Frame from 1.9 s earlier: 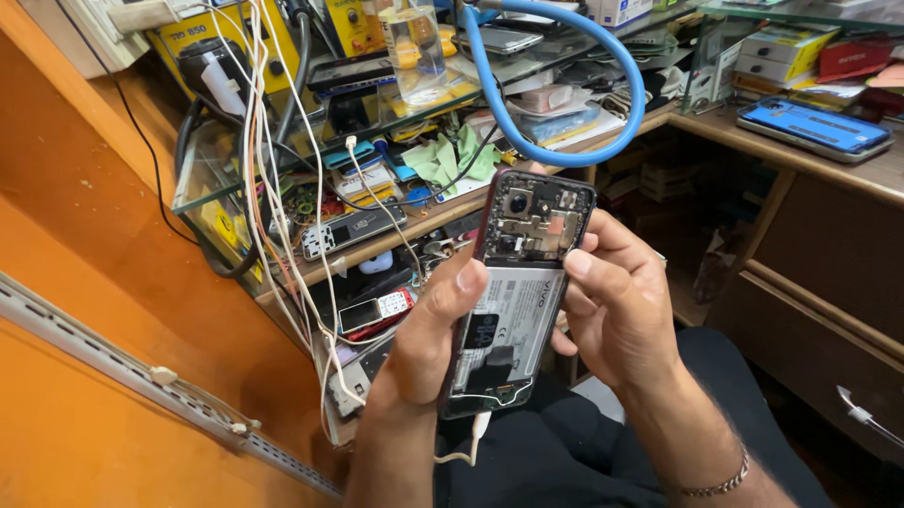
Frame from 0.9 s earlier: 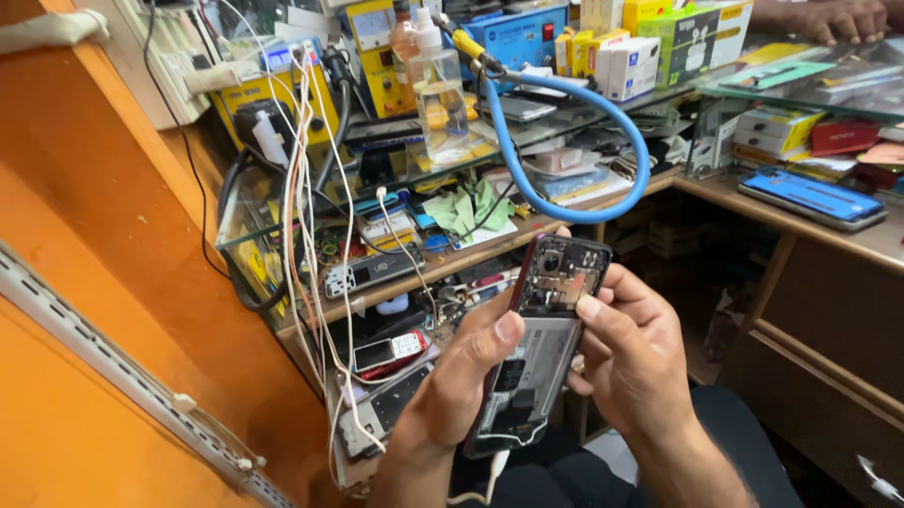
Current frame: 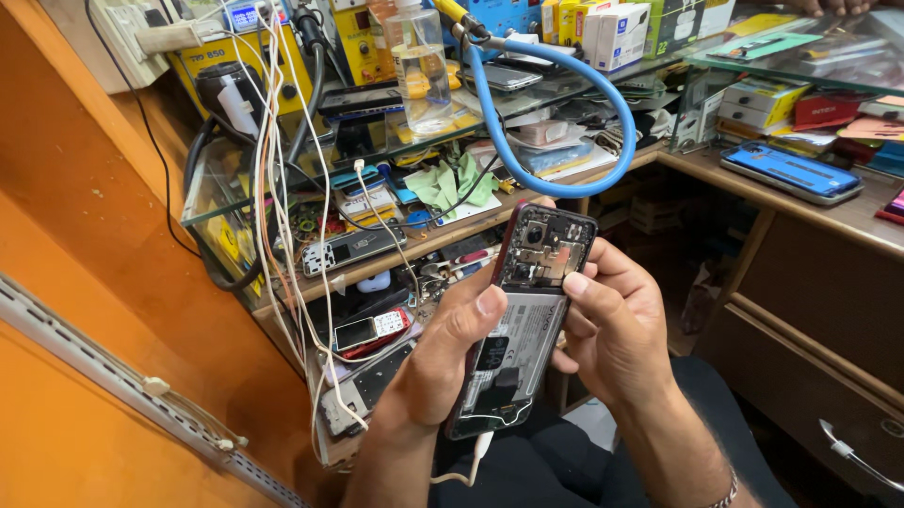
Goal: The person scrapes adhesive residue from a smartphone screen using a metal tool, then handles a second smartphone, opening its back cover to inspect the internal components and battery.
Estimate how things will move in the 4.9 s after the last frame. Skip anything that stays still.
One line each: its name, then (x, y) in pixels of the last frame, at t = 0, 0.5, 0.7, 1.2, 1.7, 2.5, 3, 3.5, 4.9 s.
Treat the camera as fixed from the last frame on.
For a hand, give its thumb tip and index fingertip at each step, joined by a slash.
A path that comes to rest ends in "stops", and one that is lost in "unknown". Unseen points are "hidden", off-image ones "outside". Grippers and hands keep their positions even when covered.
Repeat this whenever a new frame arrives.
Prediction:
maroon smartphone with open back: (520, 320) (523, 319) (521, 319) (522, 317) (503, 292) (473, 258) (499, 242) stops
thick white charging cable: (463, 478) (464, 477) (466, 478) (466, 479) (470, 458) (474, 406) (487, 406) stops
left hand: (495, 290)/(562, 261) (496, 290)/(562, 261) (496, 288)/(565, 259) (495, 283)/(562, 257) (482, 260)/(529, 216) (457, 239)/(394, 166) (454, 269)/(410, 166) stops
right hand: (576, 277)/(560, 255) (582, 272)/(557, 254) (591, 270)/(559, 258) (575, 272)/(561, 258) (562, 272)/(547, 214) (525, 317)/(478, 290) (567, 274)/(499, 291) (570, 277)/(507, 316) (568, 278)/(495, 286)

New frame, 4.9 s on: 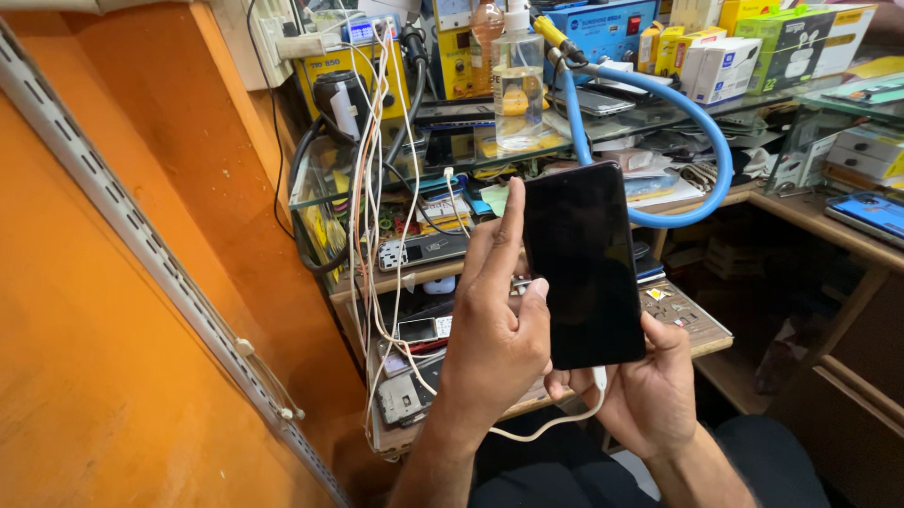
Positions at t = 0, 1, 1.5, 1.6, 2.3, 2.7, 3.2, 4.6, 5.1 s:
maroon smartphone with open back: (582, 267) (588, 271) (591, 253) (584, 253) (293, 127) (290, 176) (320, 172) hidden hidden
black smartphone: (451, 145) (451, 145) (451, 145) (451, 145) (451, 145) (451, 145) (451, 145) (466, 151) (472, 144)
thick white charging cable: (548, 426) (550, 429) (582, 407) (580, 407) (276, 331) (284, 330) (318, 313) (299, 288) (299, 288)
left hand: (538, 287)/(513, 177) (546, 290)/(483, 179) (643, 348)/(564, 220) (642, 336)/(576, 215) (322, 156)/(274, 163) (326, 179)/(274, 172) (360, 170)/(316, 158) (494, 157)/(456, 137) (492, 146)/(448, 153)
right hand: (647, 309)/(569, 305) (660, 326)/(589, 311) (640, 360)/(594, 358) (627, 363)/(584, 348) (665, 307)/(638, 230) (682, 299)/(657, 225) (687, 296)/(661, 228) (715, 285)/(675, 237) (680, 290)/(644, 250)

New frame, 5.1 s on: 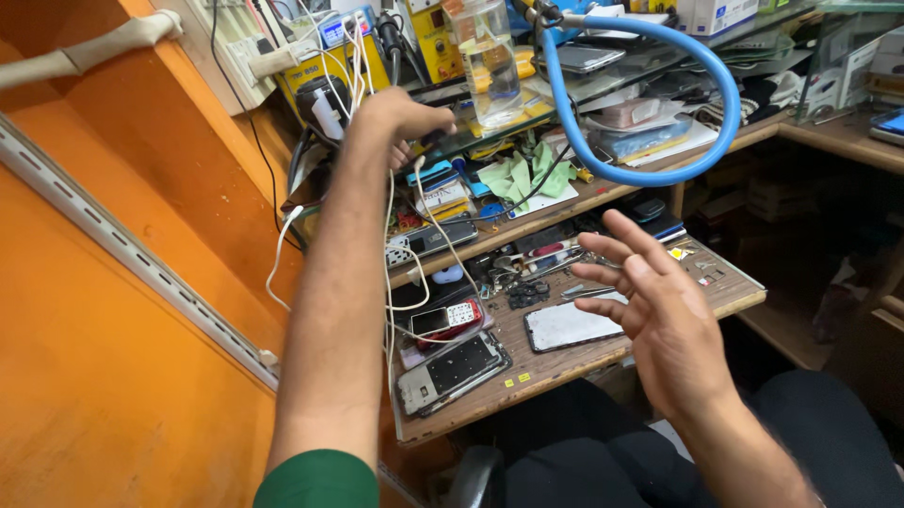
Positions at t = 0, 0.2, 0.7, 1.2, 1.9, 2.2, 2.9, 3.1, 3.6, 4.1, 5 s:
black smartphone: (431, 133) (428, 127) (460, 173) (586, 255) (525, 304) (485, 302) (503, 304) (512, 305) (513, 309) (513, 307) (501, 306)
thin off-white charging cable: (459, 261) (448, 273) (471, 383) (558, 433) (544, 451) (532, 443) (535, 436) (537, 433) (535, 435) (531, 438) (517, 453)
left hand: (454, 131)/(417, 144) (429, 111)/(405, 134) (463, 206)/(439, 168) (611, 341)/(518, 214) (551, 265)/(552, 241) (498, 256)/(508, 245) (507, 273)/(512, 254) (515, 278)/(515, 255) (516, 281)/(516, 256) (523, 280)/(525, 254) (526, 267)/(527, 258)
right hand: (637, 258)/(608, 218) (604, 267)/(580, 232) (566, 281)/(547, 241) (594, 292)/(594, 258) (577, 328)/(578, 289) (575, 318)/(561, 300) (572, 317)/(560, 321) (572, 319)/(561, 322) (569, 325)/(560, 325) (583, 321)/(572, 324) (606, 291)/(605, 305)

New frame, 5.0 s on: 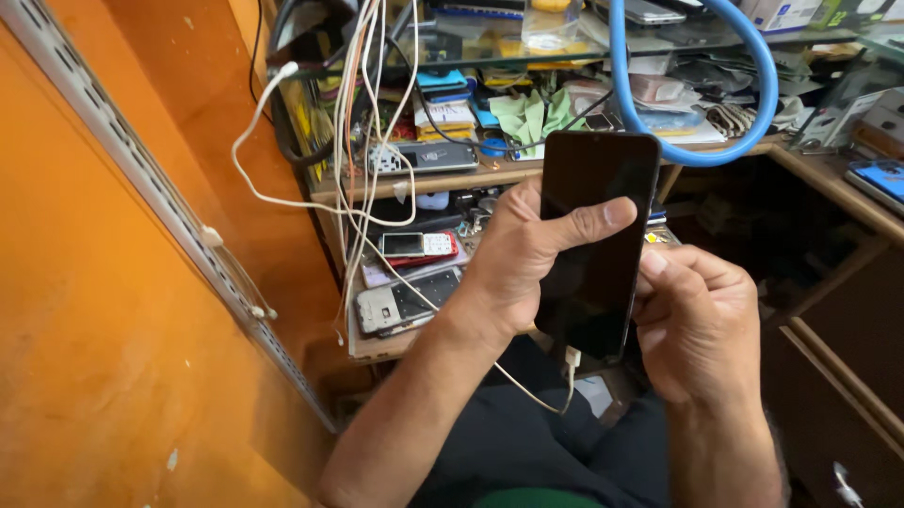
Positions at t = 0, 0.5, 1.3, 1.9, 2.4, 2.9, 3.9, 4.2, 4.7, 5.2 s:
black smartphone: (593, 243) (602, 236) (578, 236) (549, 228) (546, 225) (547, 226) (581, 241) (591, 239) (595, 240) (587, 235)
thin off-white charging cable: (527, 392) (520, 395) (529, 376) (538, 352) (543, 352) (547, 353) (526, 375) (515, 379) (513, 389) (510, 390)
left hand: (622, 209)/(615, 202) (623, 207)/(620, 186) (612, 215)/(609, 186) (572, 214)/(562, 191) (571, 216)/(558, 194) (571, 216)/(560, 195) (613, 218)/(604, 201) (610, 212)/(605, 201) (617, 209)/(612, 185) (609, 202)/(602, 182)
right hand: (656, 257)/(648, 270) (663, 249)/(655, 263) (641, 258)/(638, 273) (604, 260)/(589, 266) (605, 263)/(587, 268) (606, 263)/(588, 268) (642, 266)/(637, 280) (652, 254)/(645, 272) (657, 247)/(651, 259) (650, 242)/(634, 248)

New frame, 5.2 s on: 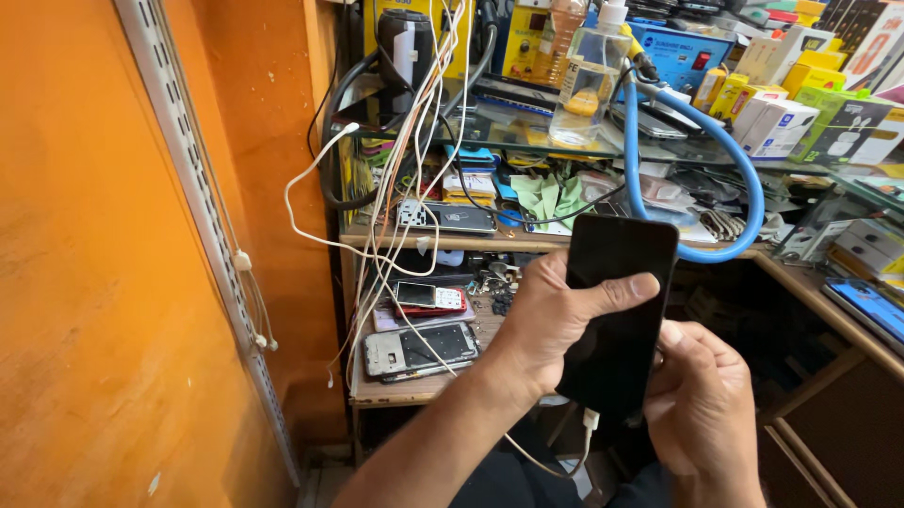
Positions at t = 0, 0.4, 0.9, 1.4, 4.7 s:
black smartphone: (616, 313) (531, 258) (510, 294) (526, 206) (562, 135)
thin off-white charging cable: (530, 459) (418, 320) (528, 374) (504, 384) (561, 192)
left hand: (648, 286)/(640, 268) (506, 216)/(517, 202) (453, 248)/(475, 241) (464, 169)/(516, 170) (535, 294)/(536, 238)
right hand: (671, 328)/(655, 332) (576, 362)/(596, 323) (538, 377)/(567, 345) (572, 268)/(566, 250) unknown

